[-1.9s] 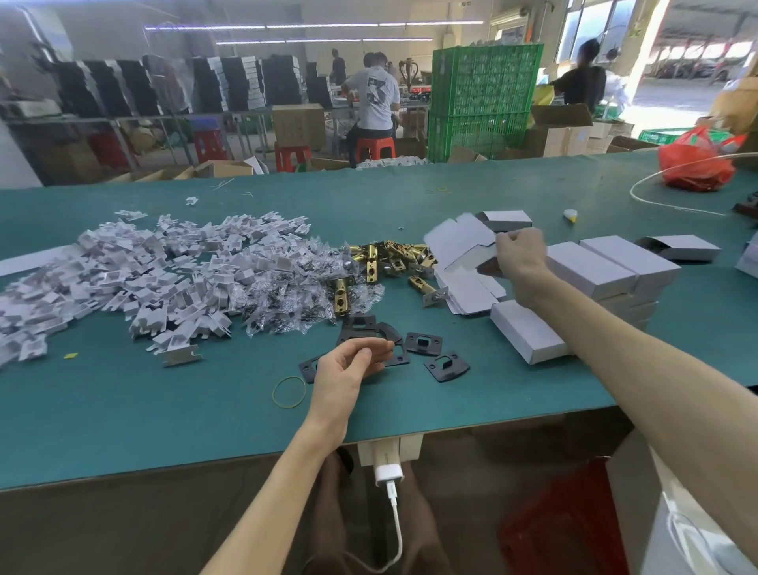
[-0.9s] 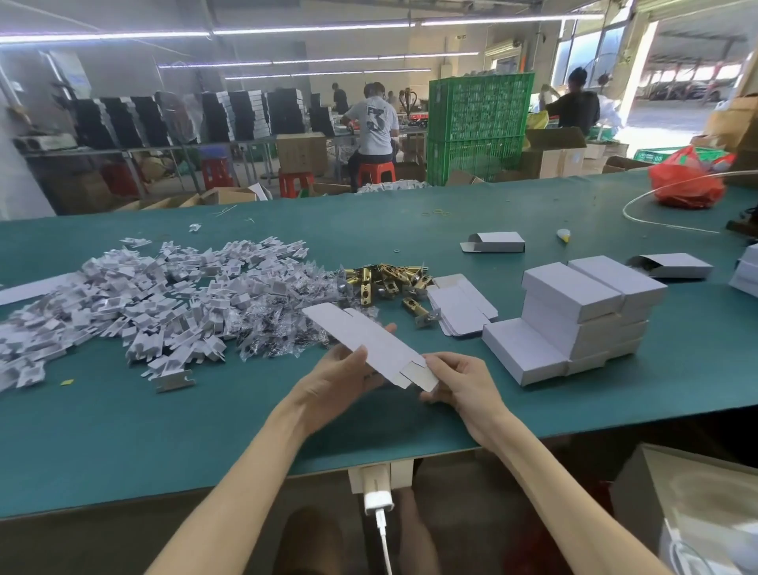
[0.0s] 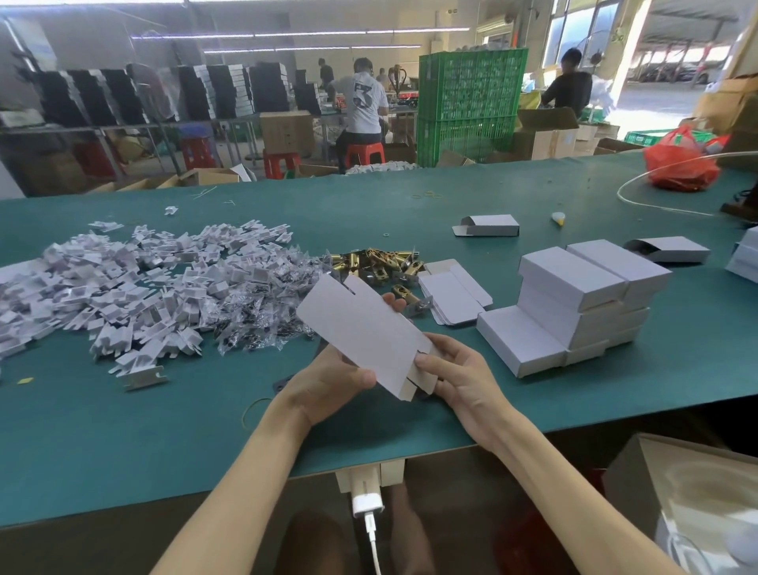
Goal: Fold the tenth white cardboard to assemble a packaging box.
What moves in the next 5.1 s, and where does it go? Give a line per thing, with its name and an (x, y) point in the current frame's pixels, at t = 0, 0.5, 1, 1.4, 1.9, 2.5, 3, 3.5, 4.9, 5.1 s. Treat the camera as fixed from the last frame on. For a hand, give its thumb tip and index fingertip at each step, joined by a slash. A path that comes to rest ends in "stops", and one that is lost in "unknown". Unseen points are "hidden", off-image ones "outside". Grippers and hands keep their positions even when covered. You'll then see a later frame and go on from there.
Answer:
white cardboard box: (365, 333) (365, 331) (362, 337) (363, 340) (364, 332) (370, 327) (378, 337) (394, 351) (407, 364) (409, 372)
left hand: (396, 371)/(401, 312) (397, 365)/(401, 311) (398, 379)/(396, 317) (389, 396)/(396, 337) (398, 365)/(397, 309) (385, 338)/(391, 324) (385, 341)/(388, 327) (378, 328)/(393, 332) (386, 340)/(398, 320) (387, 339)/(402, 328)
right hand: (415, 357)/(415, 337) (415, 359)/(414, 338) (413, 364)/(411, 342) (411, 364)/(410, 343) (409, 354)/(409, 348) (397, 375)/(400, 361) (415, 341)/(414, 381) (421, 341)/(411, 375) (415, 340)/(420, 318) (415, 344)/(418, 330)

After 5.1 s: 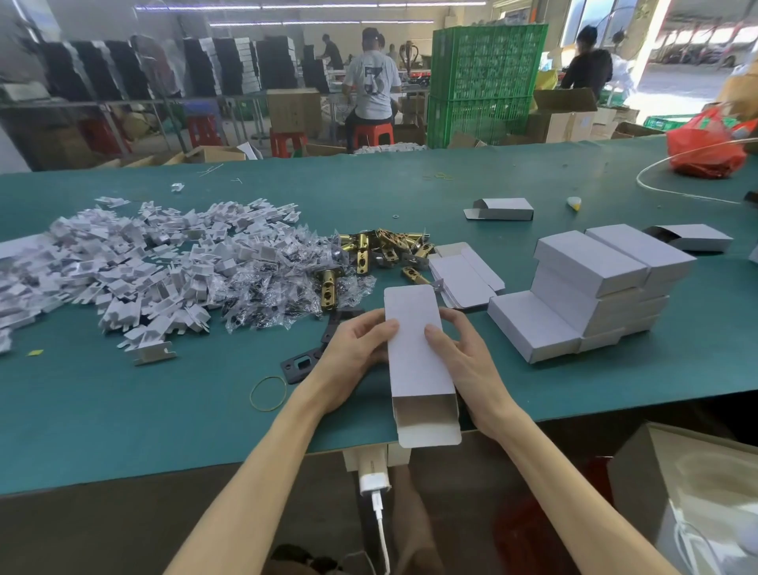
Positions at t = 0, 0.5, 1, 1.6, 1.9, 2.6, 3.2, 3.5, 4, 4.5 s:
white cardboard box: (419, 354) (418, 360) (389, 330) (400, 338) (399, 329) (411, 298) (424, 324) stops
left hand: (397, 321)/(413, 310) (395, 324)/(413, 320) (359, 304)/(368, 294) (378, 303)/(382, 297) (370, 303)/(375, 289) (376, 307)/(368, 281) (366, 306)/(372, 292) (372, 308)/(381, 298) (364, 305)/(375, 293) (360, 305)/(369, 289)
right hand: (426, 326)/(429, 312) (421, 329)/(428, 318) (419, 329)/(411, 312) (421, 334)/(419, 306) (426, 330)/(428, 304) (460, 309)/(456, 301) (438, 327)/(437, 317) (432, 332)/(432, 322) stops

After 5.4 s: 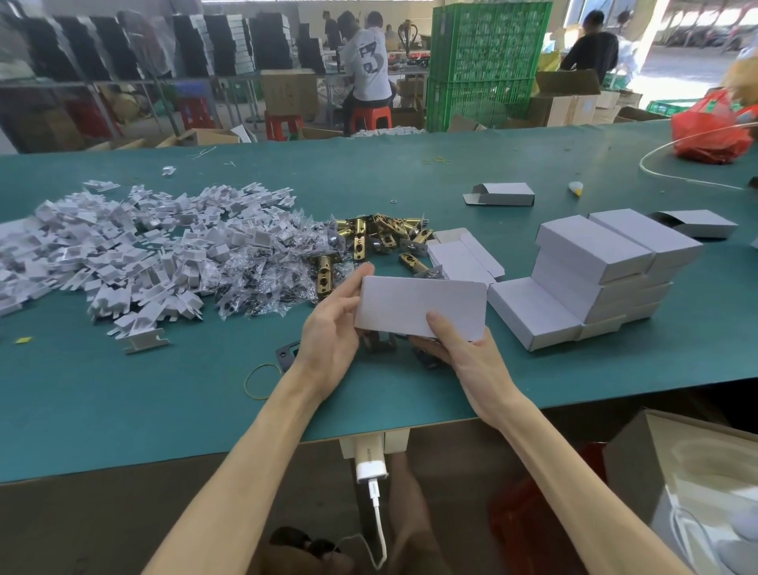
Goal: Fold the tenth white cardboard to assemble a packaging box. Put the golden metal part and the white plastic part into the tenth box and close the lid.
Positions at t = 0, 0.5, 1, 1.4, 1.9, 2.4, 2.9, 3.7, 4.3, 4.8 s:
white cardboard box: (419, 308) (423, 308) (387, 272) (431, 301) (423, 310) (362, 270) (405, 308) (378, 303) (389, 315) (392, 321)
golden metal latch: (416, 266) (416, 266) (416, 266) (416, 266) (416, 266) (416, 266) (416, 266) (435, 224) (453, 186) (387, 257)
left hand: (355, 300)/(368, 270) (379, 303)/(375, 271) (351, 286)/(363, 270) (396, 296)/(395, 285) (424, 339)/(419, 293) (347, 265)/(363, 270) (396, 296)/(406, 292) (383, 295)/(384, 282) (398, 310)/(399, 289) (403, 315)/(402, 291)
right hand: (429, 313)/(427, 302) (429, 311)/(427, 300) (415, 326)/(461, 258) (430, 318)/(443, 281) (428, 316)/(440, 277) (434, 312)/(424, 307) (414, 320)/(427, 282) (410, 264)/(419, 264) (428, 193)/(448, 186) (370, 271)/(389, 241)

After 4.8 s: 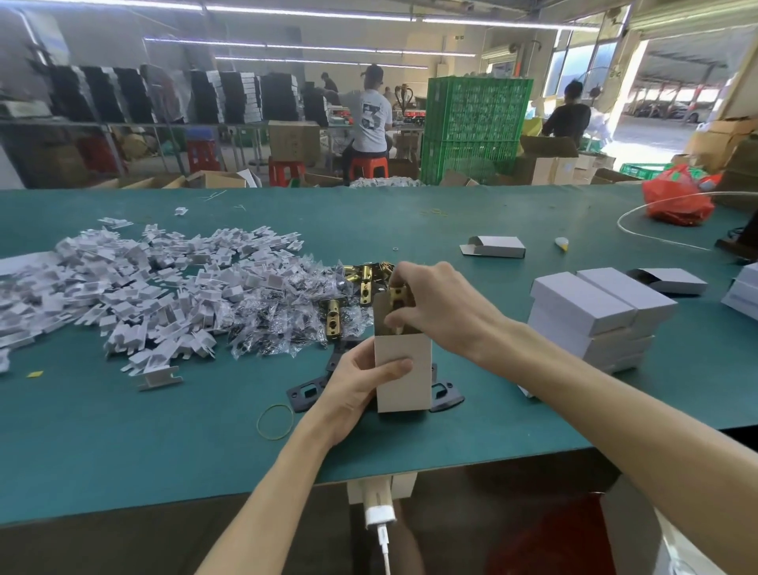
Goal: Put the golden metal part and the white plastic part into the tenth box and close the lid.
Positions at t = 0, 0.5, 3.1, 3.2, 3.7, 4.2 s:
white cardboard box: (403, 365) (403, 367) (388, 359) (386, 354) stops
white plastic part: (159, 377) (159, 377) (343, 274) (350, 281) (384, 280) (393, 288)
left hand: (414, 361)/(411, 337) (412, 359)/(411, 339) (388, 342)/(389, 338) stops
right hand: (385, 319)/(402, 293) (384, 320)/(397, 323) (335, 274)/(332, 279) (349, 270)/(354, 278) (368, 280)/(390, 292) (377, 274)/(393, 265)

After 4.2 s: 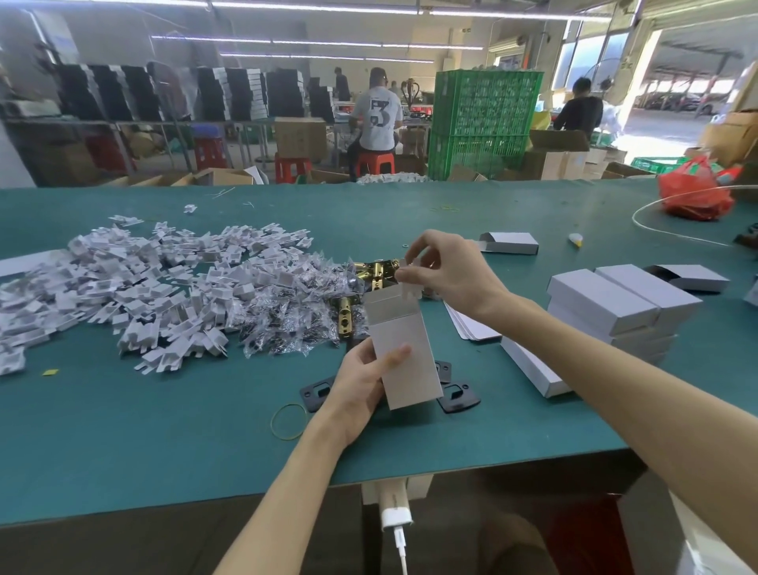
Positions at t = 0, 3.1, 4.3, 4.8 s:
white cardboard box: (404, 352) (416, 367) (413, 359) (420, 369)
black strike plate: (316, 394) hidden (404, 308) hidden
left hand: (409, 344)/(404, 333) (414, 350)/(409, 337) (416, 348)/(413, 336) (422, 353)/(420, 343)
right hand: (393, 272)/(409, 262) (301, 336)/(307, 327) (410, 288)/(398, 296) (373, 330)/(421, 339)

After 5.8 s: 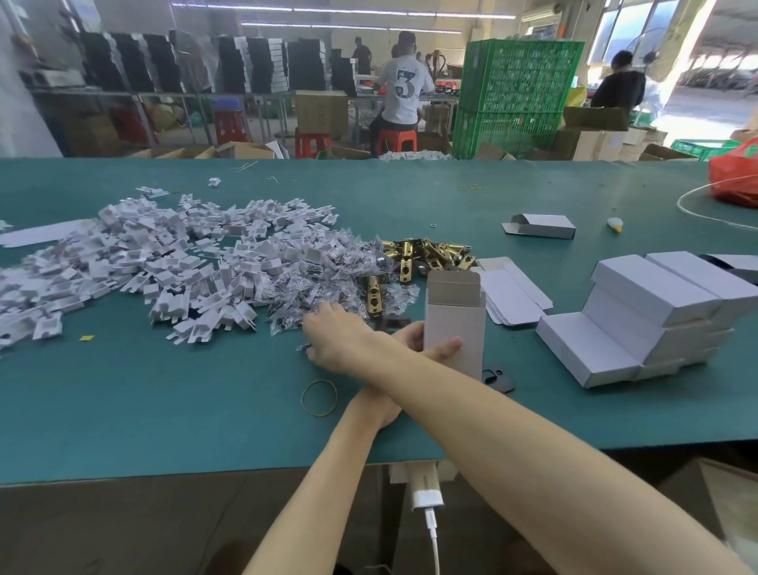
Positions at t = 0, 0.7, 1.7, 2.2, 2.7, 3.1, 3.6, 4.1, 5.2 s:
white cardboard box: (455, 330) (452, 342) (449, 340) (449, 351) (459, 369) (456, 374) (448, 365) (460, 350) (483, 363)
small clear bag of screws: (307, 345) (441, 269) hidden hidden hidden hidden hidden hidden hidden
left hand: (454, 343)/(449, 331) (457, 337)/(453, 326) (450, 329)/(427, 288) (446, 329)/(443, 309) (448, 333)/(454, 318) (450, 335)/(456, 308) (443, 328)/(444, 296) (438, 323)/(408, 271) (444, 325)/(457, 320)
right hand: (312, 345)/(316, 326) (454, 256)/(438, 255) (462, 302)/(471, 291) (468, 324)/(463, 304) (480, 338)/(471, 321) (475, 338)/(466, 323) (463, 364)/(468, 340) (486, 344)/(480, 329) (501, 343)/(494, 337)

